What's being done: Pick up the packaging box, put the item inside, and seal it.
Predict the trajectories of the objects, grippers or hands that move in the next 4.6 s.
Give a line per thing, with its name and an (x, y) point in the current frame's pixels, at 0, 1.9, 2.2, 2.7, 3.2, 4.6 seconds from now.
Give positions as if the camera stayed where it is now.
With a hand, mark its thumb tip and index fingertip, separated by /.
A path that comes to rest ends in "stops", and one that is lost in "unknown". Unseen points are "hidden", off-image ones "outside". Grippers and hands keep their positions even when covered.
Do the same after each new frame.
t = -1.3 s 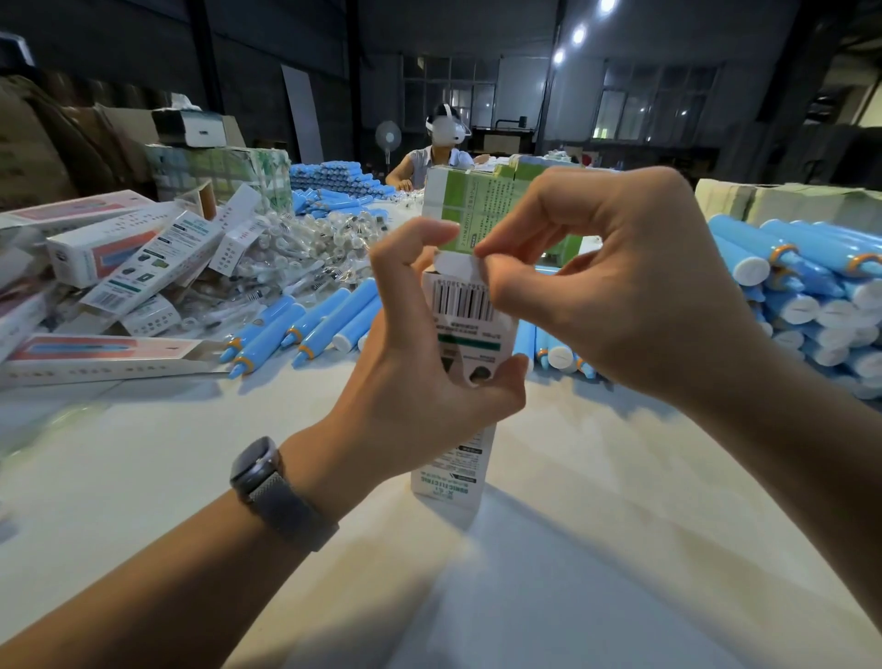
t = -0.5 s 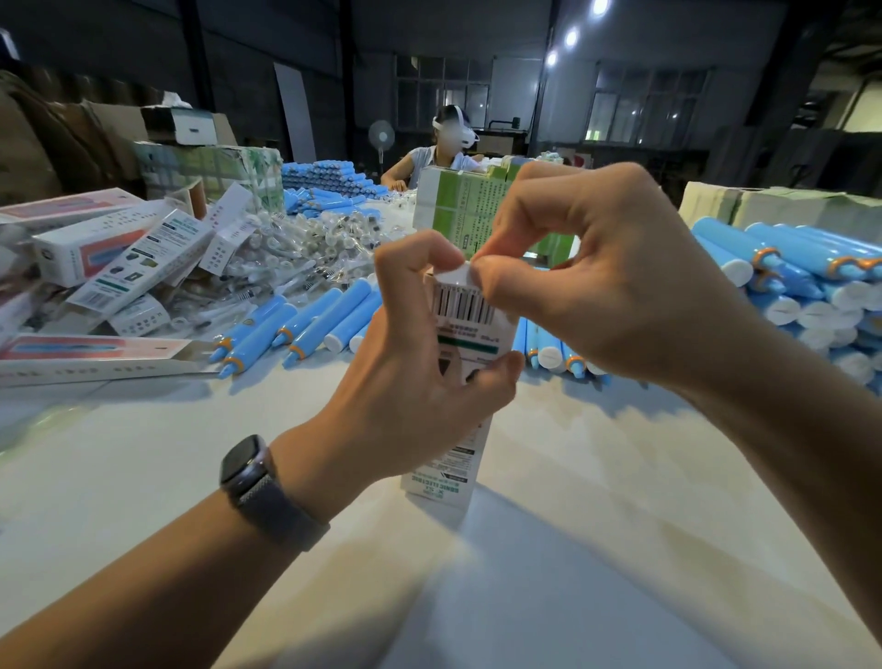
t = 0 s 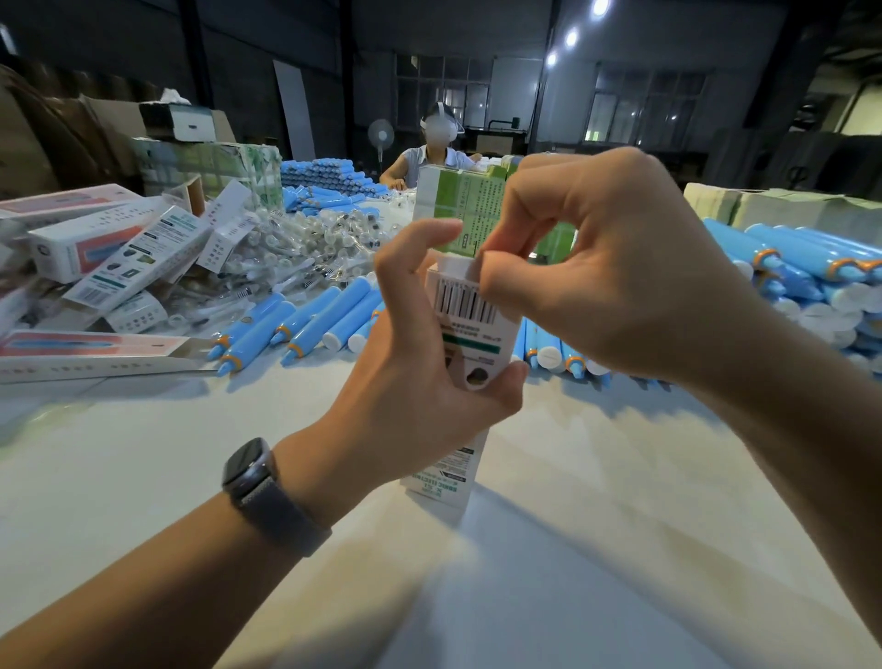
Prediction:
white and pink toothbrush box: (90, 356) (90, 356) (90, 356) (90, 356) (90, 356) (457, 302)

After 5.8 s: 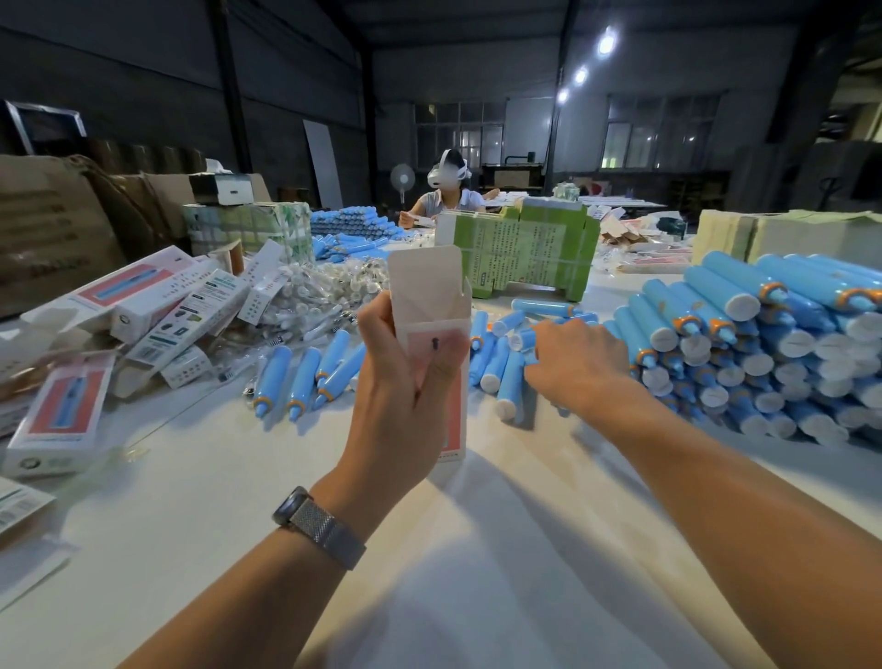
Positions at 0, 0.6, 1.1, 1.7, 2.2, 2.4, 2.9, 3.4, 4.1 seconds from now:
white and pink toothbrush box: (433, 366) (427, 361) (410, 352) (406, 342) (411, 336) (400, 329) (289, 315) (250, 314) (329, 320)
blue electric toothbrush handle: (549, 356) (520, 292) (533, 230) (524, 198) (459, 261) hidden hidden hidden hidden
left hand: (454, 332)/(415, 308) (456, 326)/(417, 296) (442, 334)/(395, 295) (432, 335)/(387, 304) (435, 335)/(388, 305) (423, 334)/(376, 306) (298, 297)/(239, 290) (268, 284)/(217, 281) (335, 313)/(278, 298)
right hand: (538, 354)/(540, 339) (535, 297)/(538, 293) (492, 269)/(530, 198) (514, 196)/(526, 179) (444, 277)/(502, 179) (421, 316)/(426, 313) (344, 304)/(332, 294) (312, 324)/(308, 312) (375, 253)/(360, 250)

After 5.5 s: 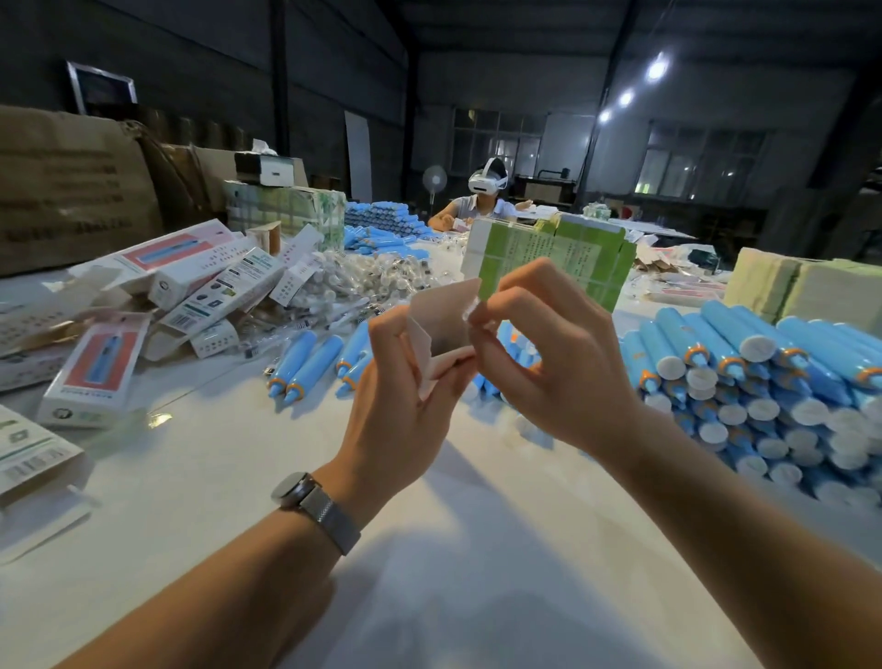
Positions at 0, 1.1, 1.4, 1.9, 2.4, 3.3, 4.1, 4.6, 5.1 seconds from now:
white and pink toothbrush box: (441, 345) (459, 384) (460, 392) (464, 401) stops
left hand: (466, 359)/(432, 328) (435, 329)/(449, 305) (436, 326)/(453, 308) (436, 324)/(462, 313) (437, 319)/(460, 301) (453, 323)/(466, 314) (443, 307)/(456, 312) (452, 297)/(463, 294) (465, 324)/(465, 296)
right hand: (481, 311)/(485, 316) (478, 321)/(509, 289) (480, 318)/(501, 294) (479, 322)/(504, 306) (476, 323)/(479, 310) (481, 321)/(477, 305) (474, 315)/(469, 306) (474, 302)/(466, 295) (493, 297)/(476, 294)

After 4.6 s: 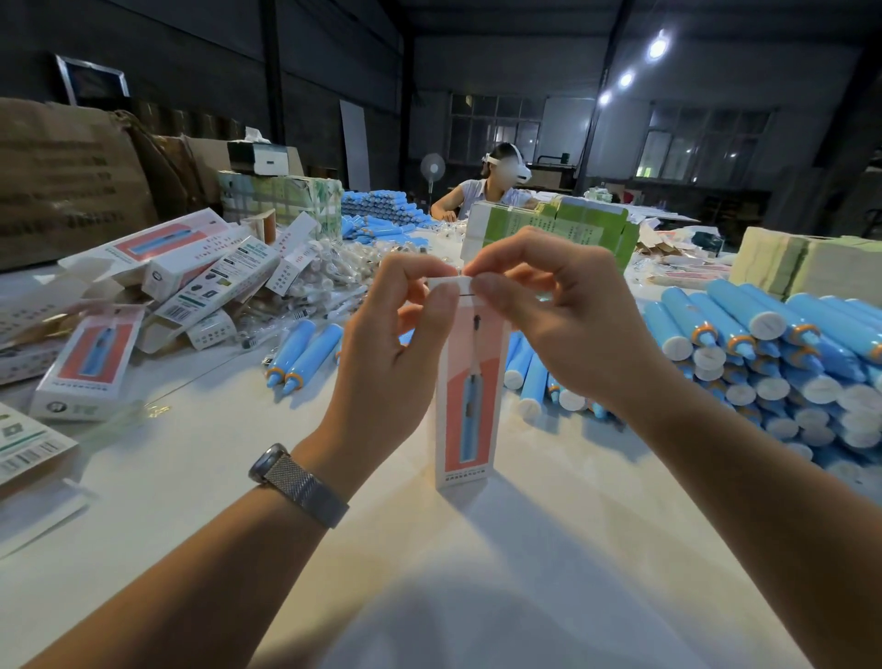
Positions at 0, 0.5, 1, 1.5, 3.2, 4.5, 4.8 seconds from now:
left hand: (448, 276)/(460, 273) (463, 305)/(463, 276) (460, 303)/(456, 290) (447, 299)/(459, 282) unknown
right hand: (472, 282)/(464, 275) (491, 276)/(474, 274) (482, 288)/(470, 288) (473, 311)/(478, 279) unknown

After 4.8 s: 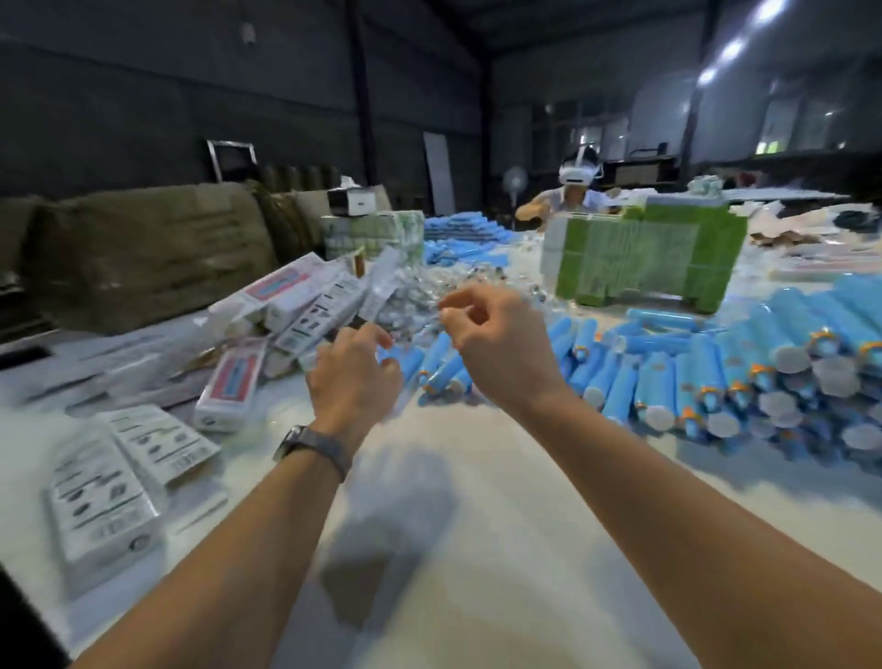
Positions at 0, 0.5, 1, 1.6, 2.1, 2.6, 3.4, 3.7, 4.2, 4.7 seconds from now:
white and pink toothbrush box: (320, 316) (329, 307) (424, 301) (578, 340) (535, 369) (544, 378) (528, 381) (530, 378) (535, 363) (532, 354)
blue electric toothbrush handle: hidden hidden hidden hidden hidden (650, 372) (598, 261) (644, 232) (643, 203) (599, 243)
left hand: (384, 361)/(387, 343) (321, 344)/(318, 312) (435, 277)/(408, 271) (567, 332)/(586, 324) (539, 369)/(514, 362) (555, 383)/(512, 360) (533, 374)/(510, 351) (537, 375)/(510, 354) (540, 381)/(513, 355) (531, 376)/(514, 352)
right hand: (443, 311)/(432, 310) (445, 318)/(430, 312) (455, 366)/(429, 276) (588, 309)/(588, 257) (596, 382)/(596, 383) (595, 399)/(595, 392) (595, 291)/(601, 302) (598, 262)/(595, 276) (588, 237)/(588, 240) (606, 203)/(622, 172)

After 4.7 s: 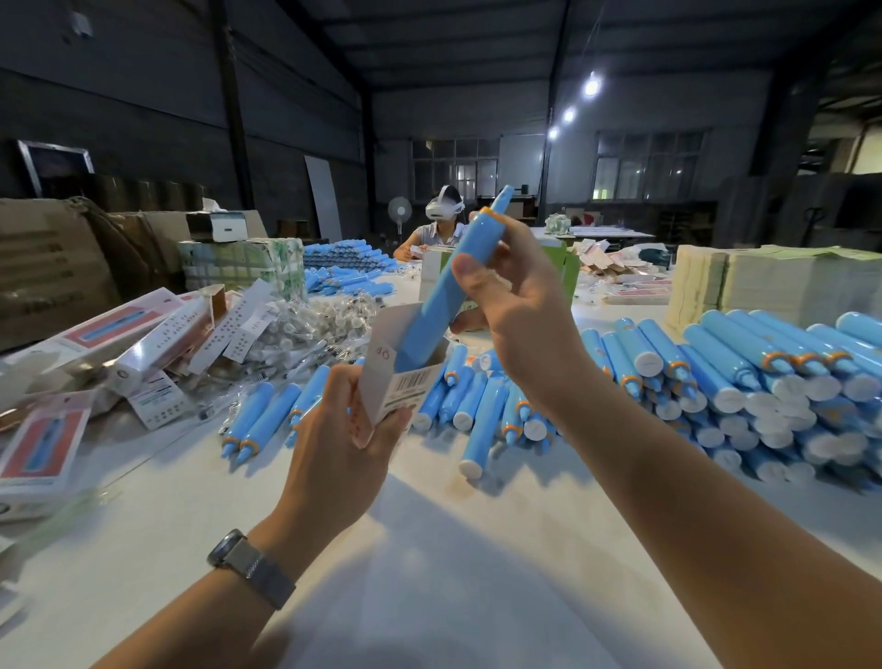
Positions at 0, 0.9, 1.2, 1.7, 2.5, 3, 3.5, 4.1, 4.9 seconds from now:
white and pink toothbrush box: (395, 393) (386, 389) (384, 385) (365, 378) (270, 358) (290, 362) (340, 371) (367, 392) (396, 405)
blue electric toothbrush handle: (451, 287) (423, 317) (408, 342) hidden hidden hidden hidden hidden hidden
brush head in clear wrapper: hidden hidden hidden hidden hidden (354, 308) (389, 306) (398, 349) hidden
left hand: (404, 410)/(384, 389) (396, 407)/(367, 400) (397, 407)/(367, 395) (384, 394)/(358, 388) (283, 373)/(254, 372) (301, 380)/(271, 376) (362, 387)/(330, 385) (394, 403)/(364, 396) (383, 392)/(373, 355)
right hand: (454, 252)/(464, 227) (423, 304)/(447, 241) (405, 343)/(428, 299) (393, 358)/(390, 345) (382, 344)/(387, 342) (362, 302)/(367, 310) (431, 272)/(421, 254) (388, 359)/(406, 357) (411, 372)/(418, 318)

